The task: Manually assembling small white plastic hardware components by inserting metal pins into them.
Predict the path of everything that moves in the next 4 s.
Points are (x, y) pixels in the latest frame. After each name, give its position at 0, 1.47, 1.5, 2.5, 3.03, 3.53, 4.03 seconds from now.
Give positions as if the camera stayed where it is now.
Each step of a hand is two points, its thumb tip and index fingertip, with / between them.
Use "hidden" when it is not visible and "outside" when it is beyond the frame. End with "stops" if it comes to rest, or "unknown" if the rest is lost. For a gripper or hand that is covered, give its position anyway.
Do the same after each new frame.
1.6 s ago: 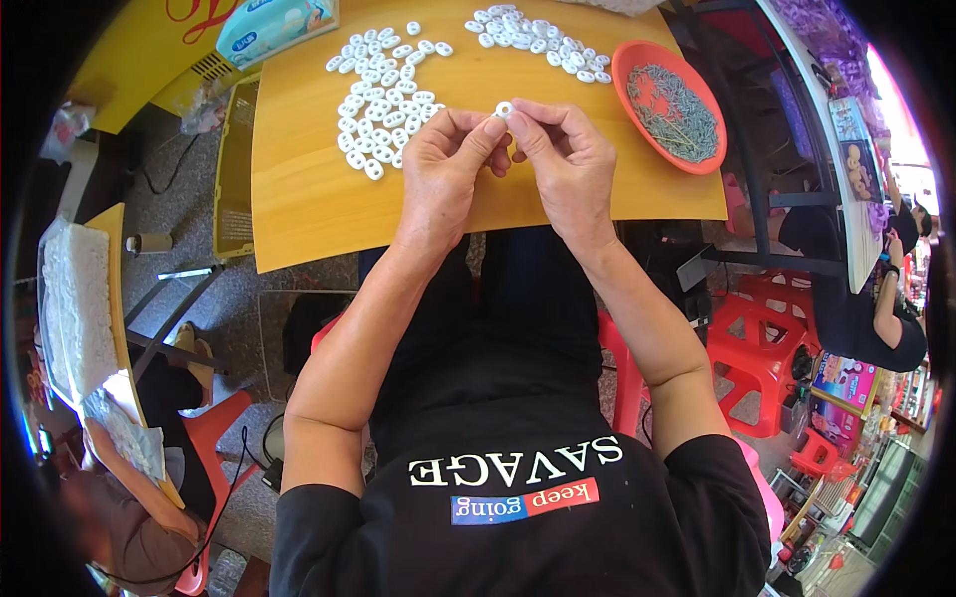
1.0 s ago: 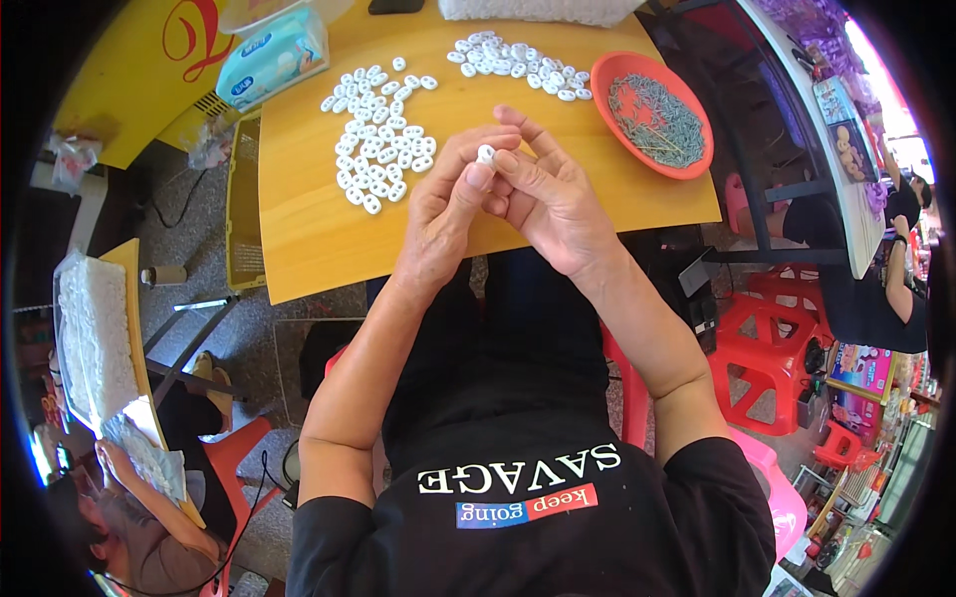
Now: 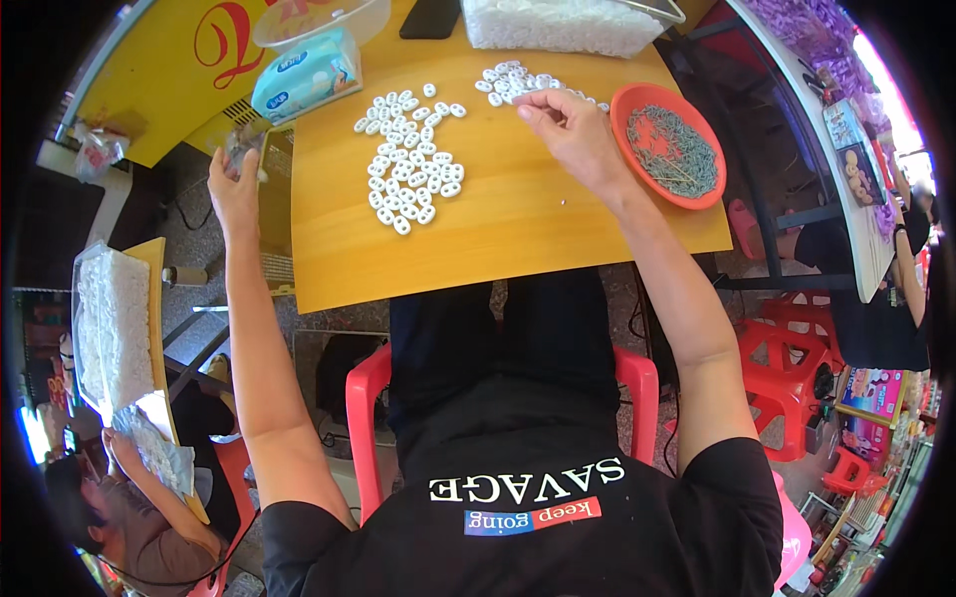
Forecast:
small white plastic plunger: hidden hidden hidden (496, 126) (509, 160) (517, 181) (512, 181)
left hand: (250, 148)/(225, 144) (519, 201)/(527, 186) (520, 201)/(528, 186) (522, 202)/(528, 189) (509, 166)/(509, 168) (514, 188)/(515, 184) (506, 183)/(508, 181)
right hand: (521, 111)/(519, 103) (527, 101)/(521, 96) (525, 104)/(520, 99) (502, 129)/(503, 121) (527, 160)/(515, 161) (532, 182)/(529, 174) (655, 129)/(654, 123)

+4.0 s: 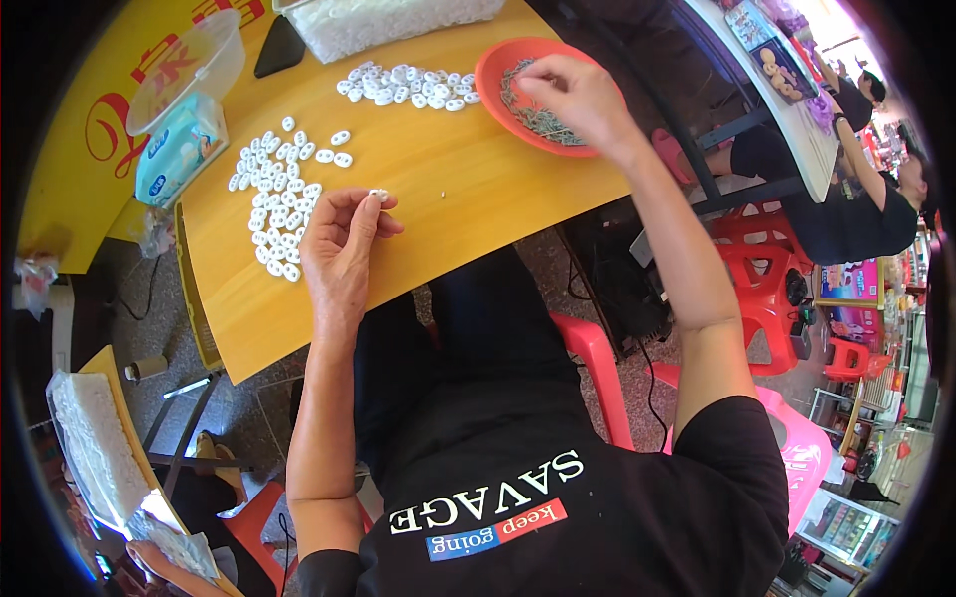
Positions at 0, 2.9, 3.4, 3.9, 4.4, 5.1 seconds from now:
right hand: (526, 83)/(526, 77) (532, 85)/(536, 79) (472, 112)/(457, 107) (395, 180)/(392, 183) (390, 190)/(395, 191) (396, 191)/(410, 190)

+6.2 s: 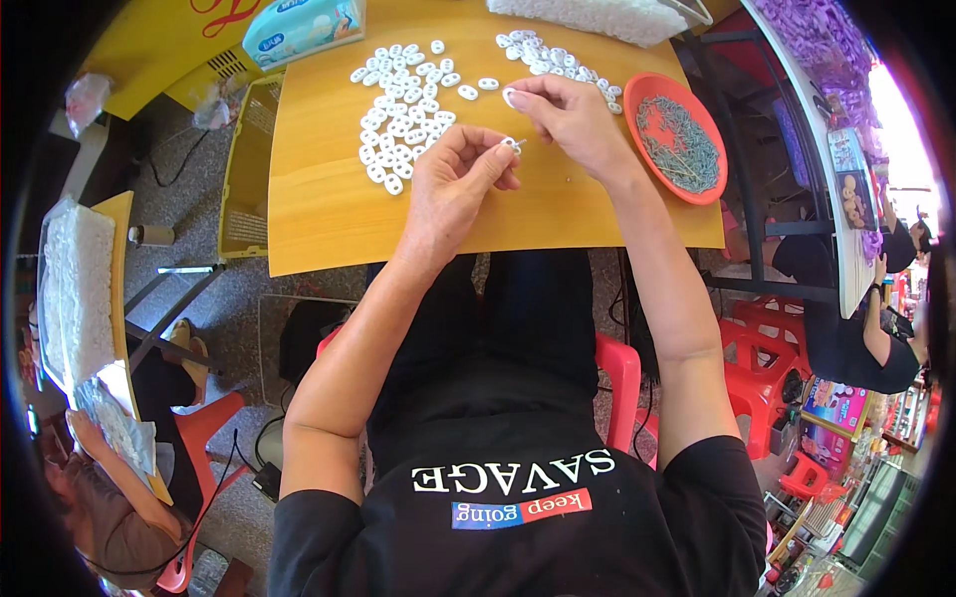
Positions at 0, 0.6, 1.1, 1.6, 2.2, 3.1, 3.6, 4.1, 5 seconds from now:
white oval two-hole shell: (509, 96) (525, 126) (517, 128) (509, 128) (515, 140) (245, 76) hidden hidden hidden
left hand: (510, 148)/(509, 144) (501, 137)/(501, 138) (503, 138)/(501, 139) (502, 135)/(506, 138) (508, 144)/(528, 127) (266, 73)/(255, 60) (472, 134)/(480, 101) (518, 170)/(526, 158) (519, 173)/(526, 164)
right hand: (514, 98)/(511, 93) (537, 129)/(522, 117) (528, 131)/(522, 116) (521, 133)/(512, 122) (541, 138)/(532, 86) (571, 116)/(559, 100) (559, 73)/(559, 63) (557, 80)/(552, 71) (571, 69)/(571, 64)

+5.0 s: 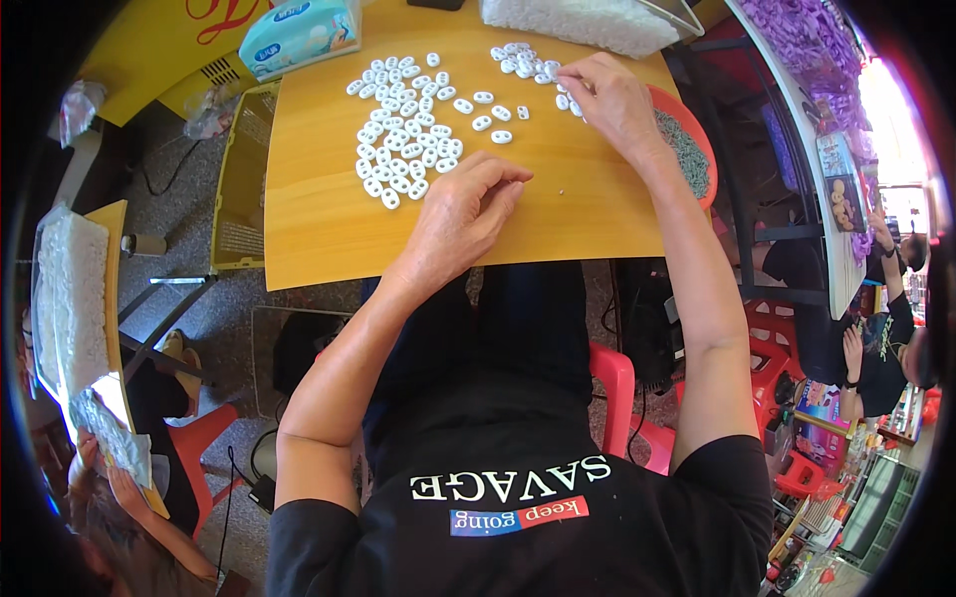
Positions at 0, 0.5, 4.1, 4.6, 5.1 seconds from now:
small white plastic plunger: (523, 112) (520, 115) hidden (509, 170) (508, 171)
right hand: (563, 83)/(562, 78) (528, 112)/(531, 107) (660, 121)/(658, 120) (660, 141)/(663, 137) (654, 142)/(661, 140)

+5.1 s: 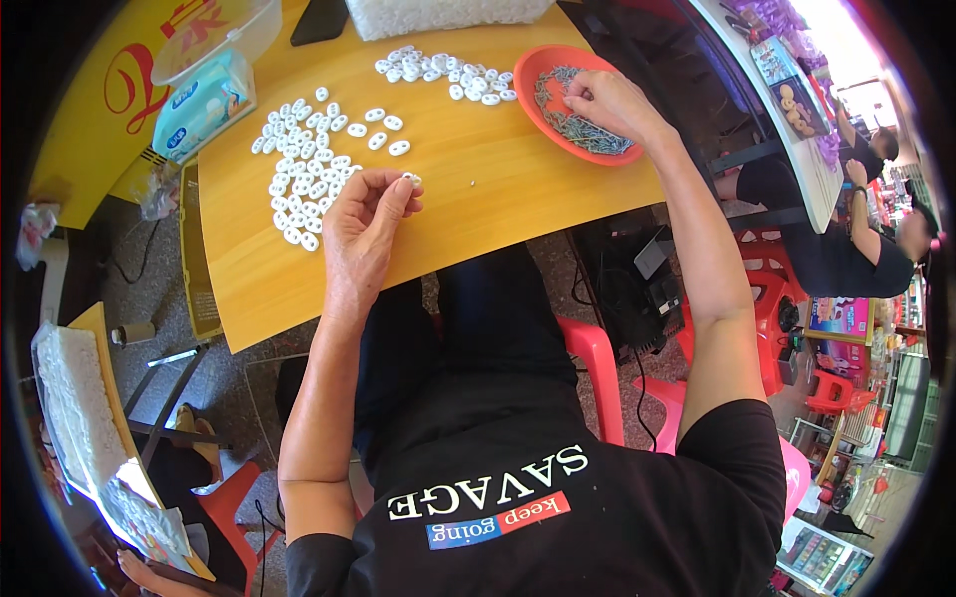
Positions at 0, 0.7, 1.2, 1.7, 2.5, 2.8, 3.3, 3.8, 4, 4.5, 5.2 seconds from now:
right hand: (573, 100)/(580, 96) (565, 86)/(566, 83) (576, 70)/(578, 70) (563, 88)/(572, 84) (428, 154)/(424, 153) (420, 156)/(417, 160) (418, 159)/(415, 164) stops

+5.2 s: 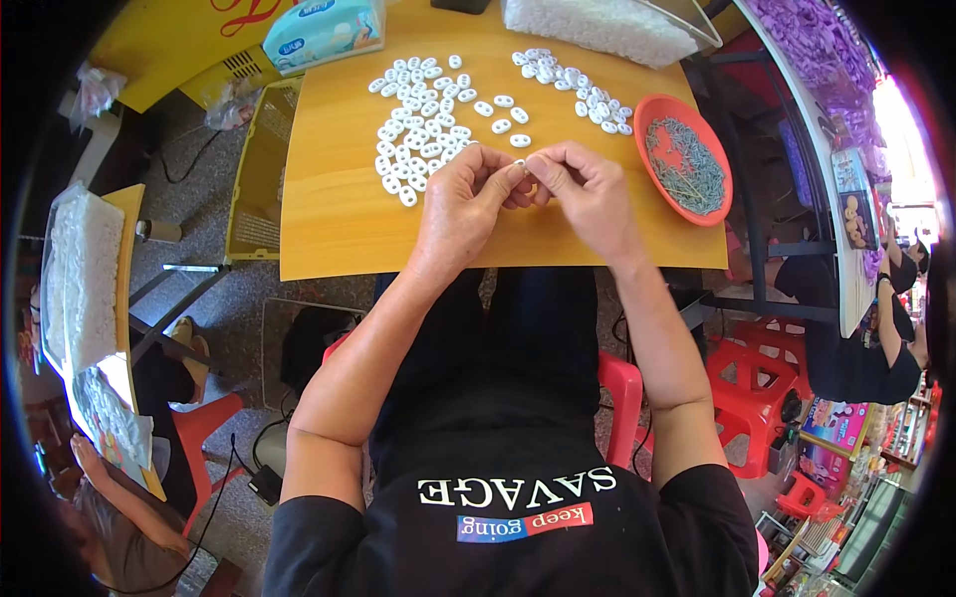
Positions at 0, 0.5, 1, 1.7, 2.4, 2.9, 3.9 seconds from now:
white oval two-hole shell: (520, 140) (519, 140) (530, 143) (523, 143) (514, 144) (506, 159) hidden
small metal spring pin: (535, 170) (538, 170) (520, 156) hidden hidden hidden hidden
left hand: (520, 167)/(516, 171) (523, 172)/(521, 178) (510, 154)/(511, 158) (506, 149)/(509, 158) (507, 156)/(509, 163) (508, 164)/(539, 151) (245, 116)/(227, 108)
right hand: (536, 162)/(535, 163) (522, 146)/(519, 136) (548, 140)/(534, 130) (536, 149)/(532, 132) (528, 152)/(522, 138) (530, 163)/(527, 120) (619, 88)/(613, 80)

